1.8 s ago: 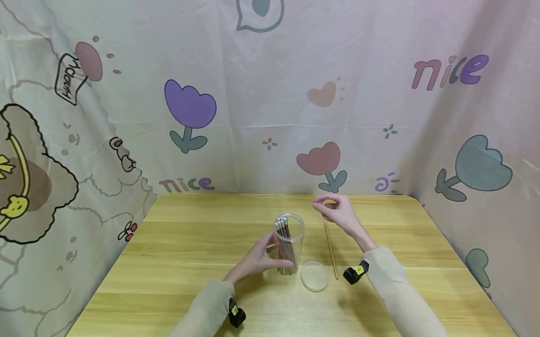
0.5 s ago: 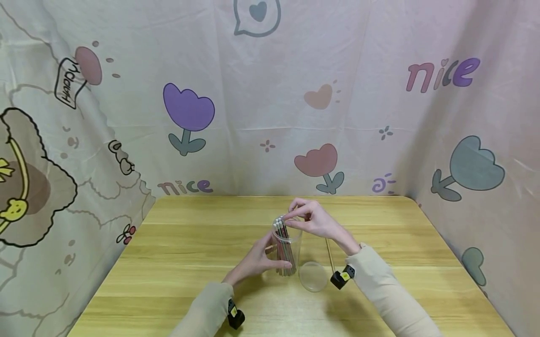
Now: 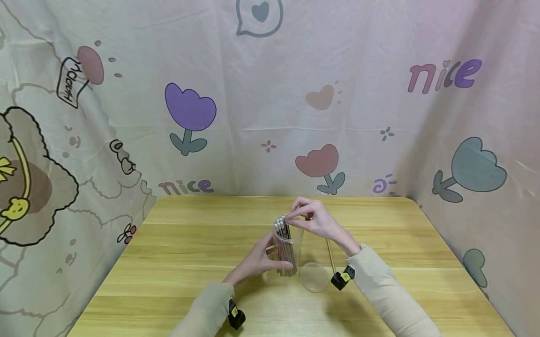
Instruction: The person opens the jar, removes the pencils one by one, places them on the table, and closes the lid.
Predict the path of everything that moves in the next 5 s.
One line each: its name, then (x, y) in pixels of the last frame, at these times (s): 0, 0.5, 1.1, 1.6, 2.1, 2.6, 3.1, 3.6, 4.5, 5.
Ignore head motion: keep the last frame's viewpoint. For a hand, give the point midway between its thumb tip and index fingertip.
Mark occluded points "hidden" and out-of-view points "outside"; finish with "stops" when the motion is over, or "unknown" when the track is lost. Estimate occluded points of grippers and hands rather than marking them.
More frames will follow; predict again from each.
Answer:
black pencil: hidden hidden (292, 246) (294, 247) (297, 241) (294, 237) (297, 226) (306, 210) (334, 206) (339, 211)
right hand: (280, 224) (280, 225) (283, 226) (282, 225) (286, 216) (293, 211) (303, 206) (319, 195) (357, 179) (359, 189)

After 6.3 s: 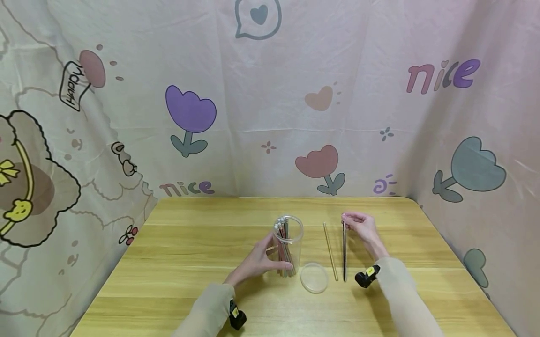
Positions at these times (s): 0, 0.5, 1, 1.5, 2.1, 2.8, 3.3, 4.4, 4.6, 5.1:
black pencil: (345, 250) (338, 248) (335, 249) stops
right hand: (335, 217) (330, 220) (324, 223) (322, 226) (320, 227) (320, 227) (321, 227) (318, 214) (318, 211) (313, 206)

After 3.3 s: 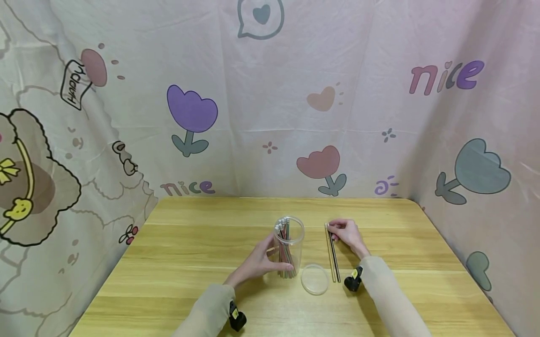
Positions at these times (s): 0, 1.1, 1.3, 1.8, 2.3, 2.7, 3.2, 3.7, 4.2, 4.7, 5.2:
right hand: (321, 228) (319, 215) (319, 212) (314, 208) (304, 213) (292, 219) (285, 220) (283, 223) (283, 225) (284, 228) (283, 229)

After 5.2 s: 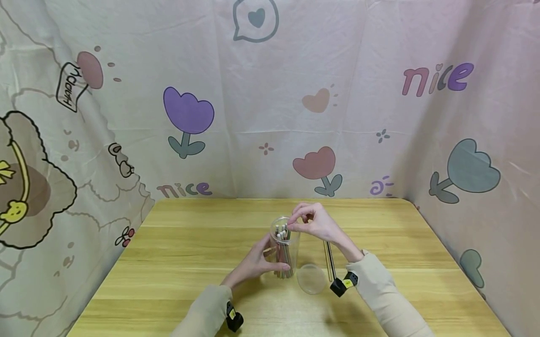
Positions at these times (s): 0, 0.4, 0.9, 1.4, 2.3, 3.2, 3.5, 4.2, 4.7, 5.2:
teal pencil: (286, 248) (287, 248) (288, 246) (294, 244) (292, 240) (295, 227) (300, 221) (318, 207) (334, 206) (344, 219)
right hand: (280, 229) (281, 230) (280, 226) (283, 218) (290, 213) (305, 202) (314, 196) (340, 183) (356, 181) (355, 185)

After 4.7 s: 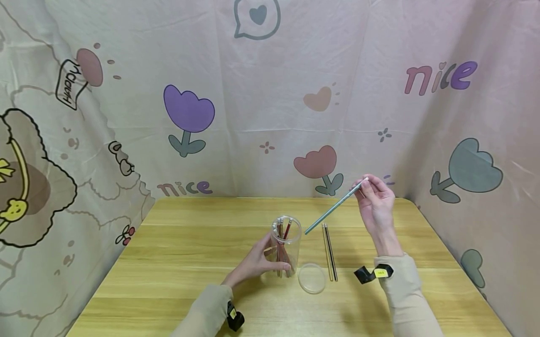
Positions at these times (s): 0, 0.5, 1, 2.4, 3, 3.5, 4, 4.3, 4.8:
teal pencil: (335, 206) (345, 218) (348, 228) (342, 250) (338, 251) (336, 251) stops
right hand: (358, 180) (357, 185) (347, 194) (330, 218) (327, 221) (324, 224) stops

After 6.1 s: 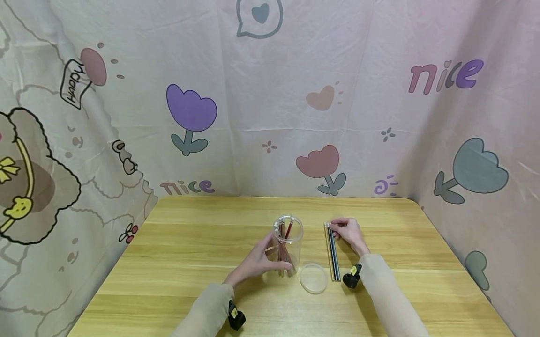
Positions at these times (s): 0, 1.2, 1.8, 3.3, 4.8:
right hand: (324, 226) (327, 218) (321, 204) (290, 216) (285, 222)

